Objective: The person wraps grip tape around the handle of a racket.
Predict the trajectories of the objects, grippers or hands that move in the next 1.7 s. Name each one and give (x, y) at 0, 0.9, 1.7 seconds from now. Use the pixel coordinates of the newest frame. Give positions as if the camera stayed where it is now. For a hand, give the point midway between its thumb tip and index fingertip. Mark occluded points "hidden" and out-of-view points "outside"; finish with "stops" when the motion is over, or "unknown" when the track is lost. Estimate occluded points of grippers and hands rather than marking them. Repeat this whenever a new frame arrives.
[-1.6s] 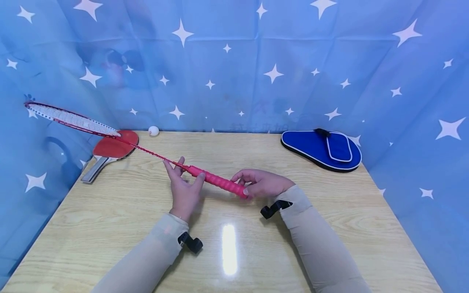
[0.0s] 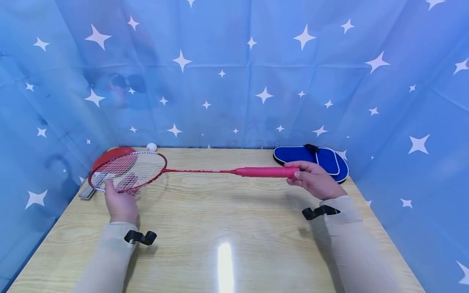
red badminton racket with pink grip: (191, 171) (212, 180) (215, 189)
left hand: (112, 178) (123, 184) (128, 198)
right hand: (294, 170) (316, 183) (315, 191)

